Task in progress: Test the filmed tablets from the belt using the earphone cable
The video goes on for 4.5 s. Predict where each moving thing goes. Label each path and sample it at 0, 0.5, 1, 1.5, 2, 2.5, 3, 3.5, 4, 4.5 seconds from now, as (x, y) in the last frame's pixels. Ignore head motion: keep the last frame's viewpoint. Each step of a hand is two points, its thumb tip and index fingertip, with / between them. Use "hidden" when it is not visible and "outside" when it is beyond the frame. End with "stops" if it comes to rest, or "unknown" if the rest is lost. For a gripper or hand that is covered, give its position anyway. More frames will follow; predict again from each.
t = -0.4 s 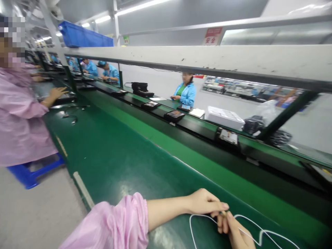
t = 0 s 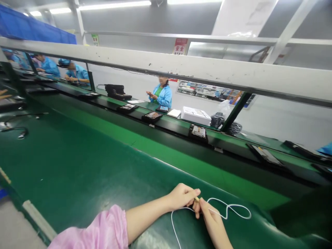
right hand: (200, 198)/(196, 215) (197, 199)/(190, 204) (201, 197)/(194, 210) (200, 198)/(194, 213) (199, 198)/(194, 212) (199, 198)/(194, 214) stops

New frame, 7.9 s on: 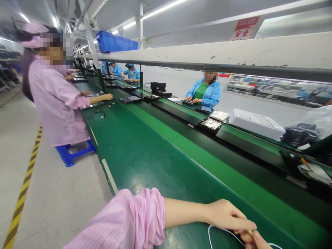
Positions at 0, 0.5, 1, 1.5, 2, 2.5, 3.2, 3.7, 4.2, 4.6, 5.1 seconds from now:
white earphone cable: (244, 240) (223, 229) outside outside outside outside outside outside outside outside outside
left hand: (253, 228)/(240, 233) (255, 229)/(238, 232) (260, 219)/(241, 220) (273, 242)/(243, 231) (274, 244)/(248, 236) outside/(246, 248) outside/(243, 242) (264, 248)/(242, 238) (269, 247)/(245, 238) outside/(243, 237) (266, 243)/(249, 236)

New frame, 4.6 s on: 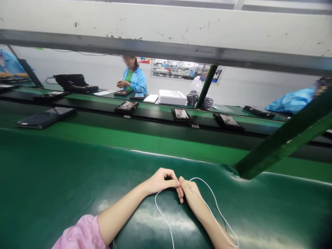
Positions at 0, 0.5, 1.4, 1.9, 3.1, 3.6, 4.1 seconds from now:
black filmed tablet: (46, 118) (46, 118) (46, 118) (46, 118) (69, 120) (78, 117) (82, 124)
left hand: (182, 184)/(174, 185) (181, 180)/(176, 182) (180, 180)/(176, 182) (181, 180)/(175, 182) (72, 119)/(68, 121) (74, 118)/(75, 120) (89, 130)/(91, 129)

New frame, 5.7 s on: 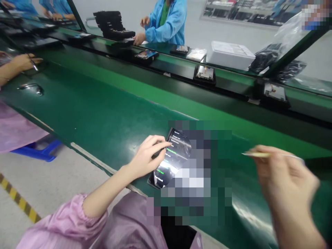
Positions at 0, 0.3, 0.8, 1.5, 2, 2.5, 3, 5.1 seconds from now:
white earphone cable: hidden (250, 158) (242, 144) (242, 138) (241, 134) (230, 128) (231, 127) hidden
black filmed tablet: (181, 163) (182, 152) (186, 146) (187, 163) (185, 163) (182, 165) (181, 167) (185, 162)
left hand: (164, 151)/(173, 149) (160, 150)/(171, 144) (167, 151)/(174, 137) (164, 192)/(161, 153) (164, 193)/(160, 154) (160, 193)/(158, 155) (164, 194)/(158, 156) (171, 195)/(163, 154)

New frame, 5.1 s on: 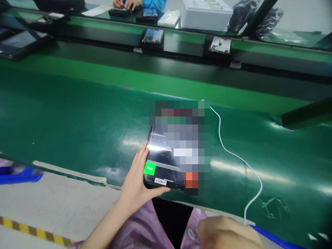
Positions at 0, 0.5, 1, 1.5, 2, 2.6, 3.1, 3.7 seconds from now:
white earphone cable: hidden hidden (224, 150) (211, 136) (211, 136) stops

